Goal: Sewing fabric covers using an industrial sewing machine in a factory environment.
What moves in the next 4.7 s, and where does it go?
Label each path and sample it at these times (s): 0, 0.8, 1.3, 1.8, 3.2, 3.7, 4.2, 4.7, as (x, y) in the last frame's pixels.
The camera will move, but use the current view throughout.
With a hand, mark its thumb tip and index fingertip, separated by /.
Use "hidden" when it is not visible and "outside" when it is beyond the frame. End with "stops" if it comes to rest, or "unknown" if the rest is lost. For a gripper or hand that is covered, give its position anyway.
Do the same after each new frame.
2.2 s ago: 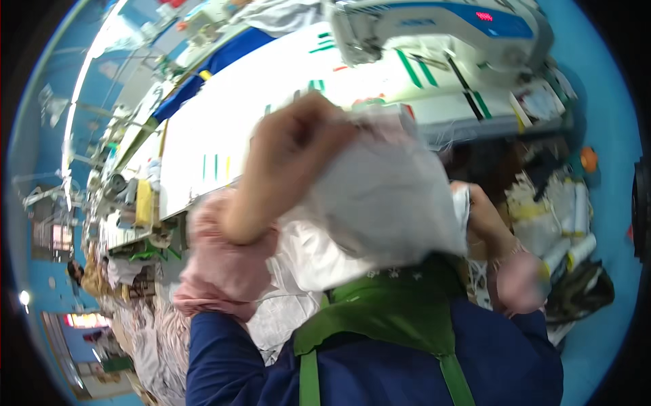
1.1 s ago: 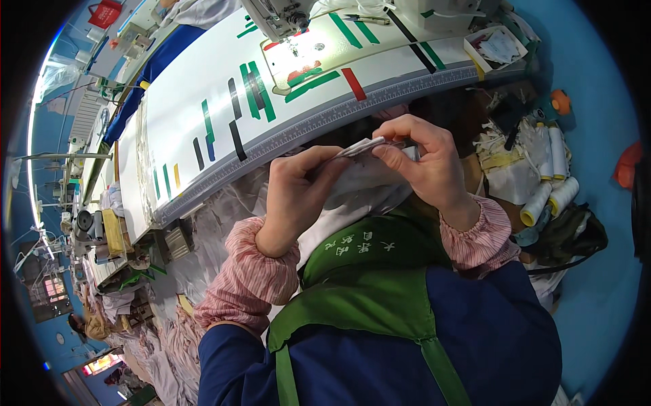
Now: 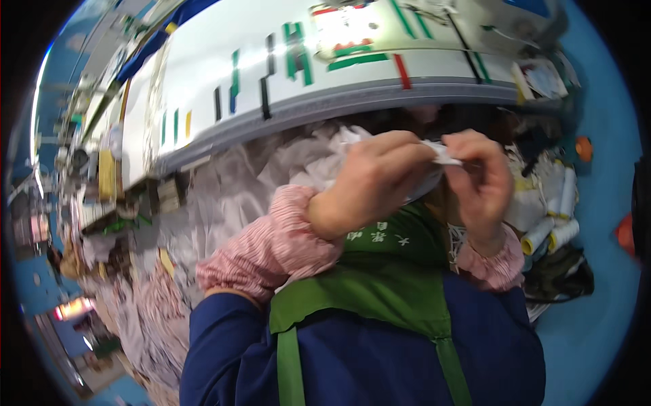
pale grey-white fabric cover: (422, 175) (335, 198) (337, 193) (334, 195) (311, 205) (297, 205) (283, 217) (279, 217)
left hand: (425, 169)/(434, 157) (282, 235)/(283, 222) (255, 162)/(240, 155) (235, 172)/(236, 167) (229, 248)/(229, 242) (221, 245)/(220, 244) (183, 250)/(184, 249) (183, 252)/(180, 254)
right hand: (451, 159)/(454, 152) (580, 194)/(578, 187) (587, 211)/(584, 203) (585, 205)/(581, 197) (583, 168)/(576, 161) (582, 161)/(577, 150) (580, 146)/(579, 139) (585, 146)/(581, 138)

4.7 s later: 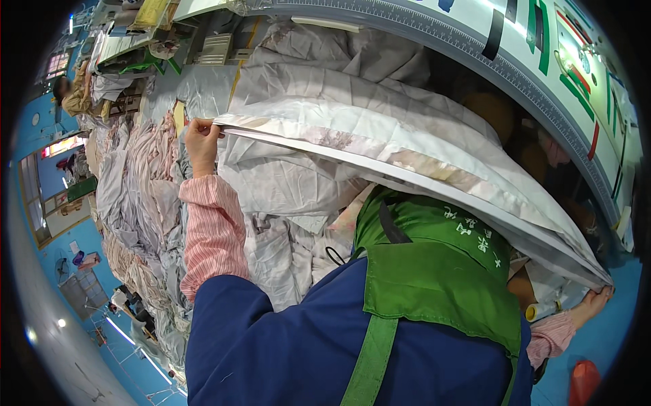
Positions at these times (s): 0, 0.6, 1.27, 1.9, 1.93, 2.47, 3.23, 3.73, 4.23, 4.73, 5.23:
pale grey-white fabric cover: (381, 147) (394, 147) (389, 139) (385, 130) (385, 129) (387, 125) (418, 155) (458, 174) (464, 178) (452, 165) (451, 169)
left hand: (217, 122)/(213, 123) (228, 123)/(229, 120) (234, 106)/(238, 102) (249, 80)/(251, 73) (249, 79)/(251, 73) (193, 33)/(197, 28) unknown
right hand: (609, 288)/(611, 279) (606, 294)/(607, 287) (597, 292)/(596, 290) (597, 295)/(595, 293) (597, 295)/(595, 293) (579, 288)/(578, 283) (464, 199)/(488, 153) (492, 228)/(502, 219) (518, 243)/(519, 241) (518, 257)/(520, 252) (519, 277)/(523, 273)

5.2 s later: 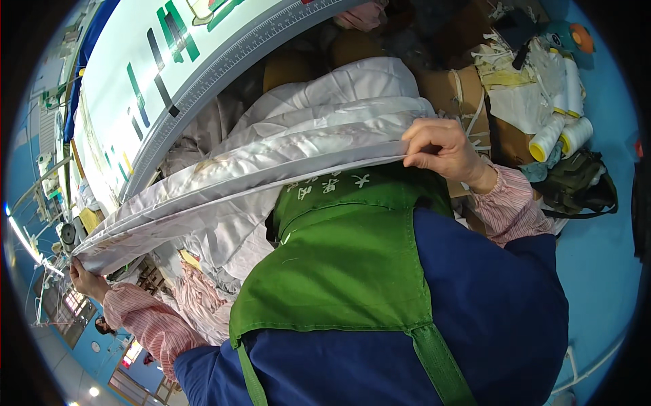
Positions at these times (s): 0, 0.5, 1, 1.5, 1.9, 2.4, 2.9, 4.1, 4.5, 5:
pale grey-white fabric cover: (275, 162) (272, 163) (261, 161) (260, 163) (222, 192) (214, 215) (216, 186) (256, 49) (236, 52) (233, 53)
left hand: (73, 258)/(74, 257) (80, 270)/(82, 268) (83, 299)/(85, 296) (90, 288)/(90, 286) (109, 281)/(108, 279) (130, 274)/(132, 274) (274, 146)/(271, 135) (191, 26)/(190, 25) stops
right hand: (407, 169)/(416, 157) (403, 152)/(412, 150) (375, 121)/(375, 116) (385, 125)/(389, 119) (426, 126)/(438, 126) (392, 160)/(387, 159) (272, 137)/(274, 130) outside outside (277, 31)/(274, 22)

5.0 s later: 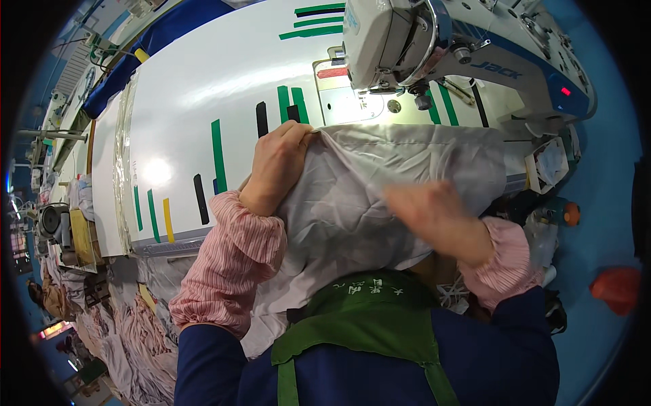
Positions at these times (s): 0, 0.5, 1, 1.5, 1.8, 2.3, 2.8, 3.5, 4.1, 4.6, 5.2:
pale grey-white fabric cover: (351, 208) (349, 209) (339, 210) (336, 209) (344, 205) (378, 197) (377, 191) (370, 193) (329, 206) (356, 205) (363, 203)
left hand: (312, 134)/(309, 131) (311, 137)/(312, 132) (304, 137)/(310, 123) (297, 140)/(325, 125) (297, 140)/(321, 127) (285, 140)/(317, 125) (280, 142)/(314, 125) (284, 144)/(315, 127) (296, 142)/(320, 125) (329, 132)/(348, 121) (331, 122)/(351, 112)
right hand: (396, 213)/(399, 205) (347, 127)/(345, 119) (338, 124)/(343, 122) (336, 121)/(342, 119) (345, 130)/(353, 121) (470, 137)/(473, 133) (485, 124)/(491, 116) (488, 121)/(493, 111) (351, 141)/(331, 125) (384, 131)/(366, 116) (386, 117)/(370, 107)

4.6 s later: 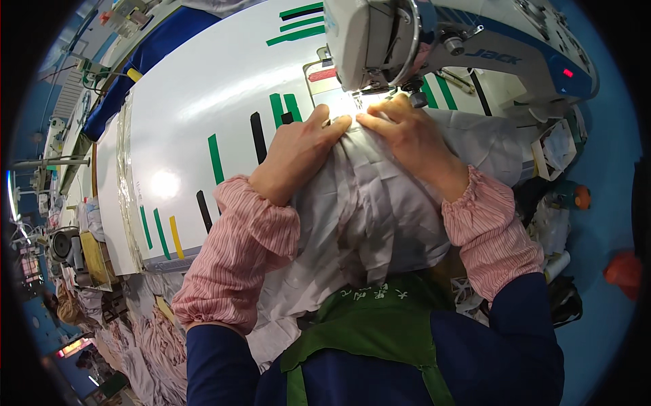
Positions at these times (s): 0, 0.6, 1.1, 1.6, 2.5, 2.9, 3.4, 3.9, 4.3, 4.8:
pale grey-white fabric cover: (361, 208) (368, 205) (367, 197) (373, 195) (371, 198) (343, 244) (351, 293) (379, 335) (388, 334) (404, 311)
left hand: (327, 136)/(345, 123) (328, 125)/(348, 113) (327, 114)/(340, 103) (327, 116)/(341, 104) (328, 117)/(344, 105) (331, 147)/(342, 141) (356, 273)/(348, 256) (384, 314)/(376, 304) (399, 313)/(388, 304) (312, 275)/(298, 278)
right hand: (383, 130)/(362, 116) (384, 115)/(366, 106) (380, 102)/(374, 95) (391, 94)/(388, 88) (370, 130)/(373, 123) (334, 182)/(357, 143) (421, 266)/(416, 263) (413, 315)/(423, 293) (431, 283)/(448, 279) (484, 275)/(489, 272)

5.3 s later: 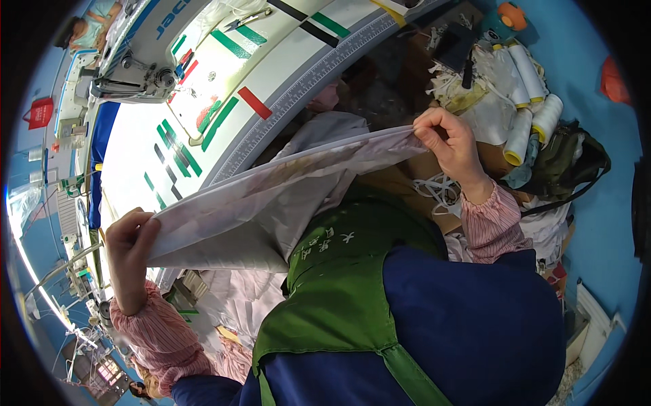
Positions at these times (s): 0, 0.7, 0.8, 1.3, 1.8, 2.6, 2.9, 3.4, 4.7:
pale grey-white fabric cover: (270, 203) (271, 190) (250, 186) (258, 138) (246, 136) (244, 150) (239, 150) (233, 170) (243, 148)
left hand: (155, 222)/(156, 229) (164, 289)/(161, 285) (160, 282)/(159, 279) (181, 158)/(183, 159) (178, 146)/(179, 146) (182, 150)/(187, 130) (181, 148)/(187, 127) (187, 145)/(191, 124) (196, 105)/(198, 102)
right hand: (415, 131)/(418, 131) (481, 79)/(471, 74) (473, 47)/(460, 40) (305, 12)/(305, 3) (313, 5)/outside (313, 3)/outside (292, 8)/(284, 1) (205, 116)/(192, 116) (210, 77)/(208, 74)

